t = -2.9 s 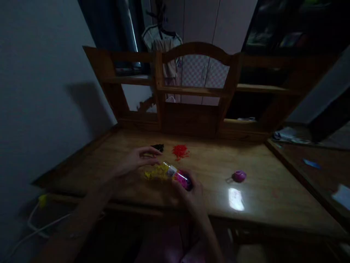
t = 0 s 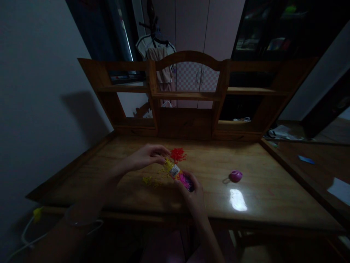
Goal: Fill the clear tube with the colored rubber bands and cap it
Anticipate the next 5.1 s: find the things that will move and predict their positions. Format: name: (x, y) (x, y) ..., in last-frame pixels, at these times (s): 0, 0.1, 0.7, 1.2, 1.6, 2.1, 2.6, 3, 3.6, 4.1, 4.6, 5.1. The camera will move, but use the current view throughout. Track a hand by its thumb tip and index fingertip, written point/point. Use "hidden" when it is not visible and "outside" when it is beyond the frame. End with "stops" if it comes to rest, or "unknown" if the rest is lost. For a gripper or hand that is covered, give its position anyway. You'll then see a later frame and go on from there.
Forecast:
clear plastic tube with label: (178, 175) (178, 174) (181, 173) (182, 172) (184, 172) (221, 172) (217, 177) (217, 178) (216, 179) (214, 181) stops
bunch of yellow rubber bands: (167, 164) (168, 164) (173, 162) (174, 161) (175, 163) (156, 178) (162, 176) (167, 174) (171, 176) (201, 169) (203, 169) (204, 172)
left hand: (166, 161)/(171, 155) (168, 161)/(168, 156) (172, 159)/(173, 155) (170, 155)/(174, 153) (175, 158)/(175, 156) (188, 200)/(188, 195) (165, 171)/(165, 172) (168, 170)/(172, 168) (172, 175)/(175, 176) (199, 165)/(200, 166) (200, 161)/(199, 161) (200, 170)/(199, 163)
right hand: (178, 181)/(181, 174) (178, 180)/(181, 173) (181, 179)/(183, 172) (183, 178)/(186, 171) (183, 178)/(186, 170) (222, 178)/(221, 172) (219, 184)/(220, 175) (219, 186)/(219, 176) (218, 186)/(219, 177) (215, 187)/(214, 178) stops

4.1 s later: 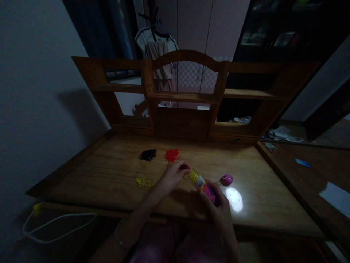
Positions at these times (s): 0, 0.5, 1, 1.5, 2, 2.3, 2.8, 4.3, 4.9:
clear plastic tube with label: (203, 186) (202, 186) (201, 186) (201, 185) (208, 183) (208, 183) (202, 186) (202, 190) (199, 194)
bunch of yellow rubber bands: (190, 175) (192, 176) (192, 178) (192, 176) (145, 182) stops
left hand: (190, 170)/(191, 171) (190, 167)/(190, 167) (190, 176)/(189, 168) (186, 168)/(186, 167) (182, 183)/(183, 185) (171, 181)/(171, 183) (180, 175)/(181, 174) (182, 180)/(191, 180) (190, 182)/(197, 178)
right hand: (203, 193)/(204, 183) (202, 194)/(204, 183) (202, 194)/(202, 183) (203, 193)/(204, 182) (209, 190)/(210, 182) (209, 189)/(210, 182) (204, 193)/(205, 183) (201, 196)/(201, 185) (199, 199)/(198, 188)

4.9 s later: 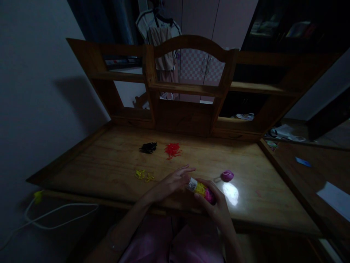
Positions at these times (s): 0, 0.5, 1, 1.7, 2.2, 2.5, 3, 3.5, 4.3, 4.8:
clear plastic tube with label: (200, 188) (198, 186) (198, 186) (182, 185) (179, 184) (182, 183) (184, 184) (185, 182) (200, 176) (206, 176)
bunch of yellow rubber bands: (144, 175) (144, 176) (149, 174) (156, 169) (158, 179) (168, 177) (172, 177) (176, 176) (198, 173) (207, 171)
left hand: (190, 176)/(198, 173) (138, 167)/(139, 165) (152, 177)/(153, 173) (160, 167)/(160, 166) (164, 173)/(162, 170) (166, 174)/(171, 170) (173, 170)/(171, 166) (176, 165)/(181, 163) (144, 169)/(144, 171) (150, 180)/(152, 181)
right hand: (199, 194)/(198, 183) (199, 192)/(199, 182) (199, 193)/(199, 181) (183, 191)/(185, 179) (179, 192)/(180, 180) (182, 190)/(184, 179) (183, 189)/(185, 179) (187, 189)/(186, 179) (203, 182)/(197, 179) (213, 180)/(204, 177)

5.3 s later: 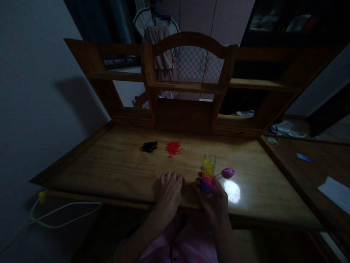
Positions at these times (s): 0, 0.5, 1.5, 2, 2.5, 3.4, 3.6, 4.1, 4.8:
clear plastic tube with label: (208, 173) (190, 174) (189, 175) (191, 174) (191, 163) (192, 148) (192, 149) (188, 150) (186, 147)
bunch of yellow rubber bands: (208, 168) (187, 171) (186, 171) (188, 170) hidden hidden hidden hidden hidden
left hand: (179, 185)/(184, 183) (175, 159)/(176, 160) (173, 158)/(174, 161) unknown
right hand: (214, 177)/(208, 175) (193, 180)/(191, 173) stops

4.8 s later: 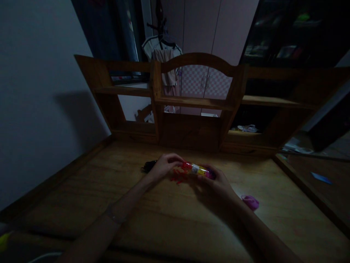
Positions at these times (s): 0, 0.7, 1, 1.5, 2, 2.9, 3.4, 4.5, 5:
clear plastic tube with label: (197, 170) (199, 173) (196, 175) (195, 175) (198, 179) (196, 175) (196, 175) (210, 167) (209, 166)
bunch of red rubber bands: (182, 169) (186, 170) (185, 172) (185, 171) (186, 178) (180, 175) (180, 175) (183, 173) (182, 178)
left hand: (183, 163)/(184, 163) (182, 163)/(190, 163) (185, 165)/(187, 163) (183, 166)/(190, 160) (188, 177)/(200, 168) (187, 173)/(192, 160) (173, 172)/(185, 155) (188, 178)/(190, 167) (186, 185)/(188, 178)
right hand: (201, 176)/(199, 167) (197, 180)/(199, 169) (196, 184)/(196, 165) (195, 184)/(194, 169) (193, 187)/(192, 172) (195, 183)/(193, 171) (195, 183)/(193, 171) (209, 169)/(207, 164) (210, 169)/(207, 164)

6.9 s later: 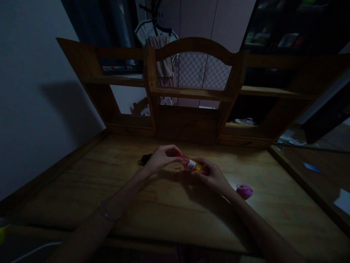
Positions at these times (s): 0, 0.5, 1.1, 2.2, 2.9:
clear plastic tube with label: (194, 166) (199, 163) (206, 159) (206, 160) (217, 153)
bunch of red rubber bands: (183, 159) (196, 151) (209, 146) (209, 150) (217, 146)
left hand: (183, 160)/(182, 156) (197, 149)/(199, 148) (213, 144)/(220, 141) (214, 144)/(222, 141) (189, 174)/(189, 167)
right hand: (195, 174)/(193, 161) (198, 168)/(196, 156) (207, 167)/(205, 154) (207, 168)/(203, 155) (220, 156)/(214, 149)

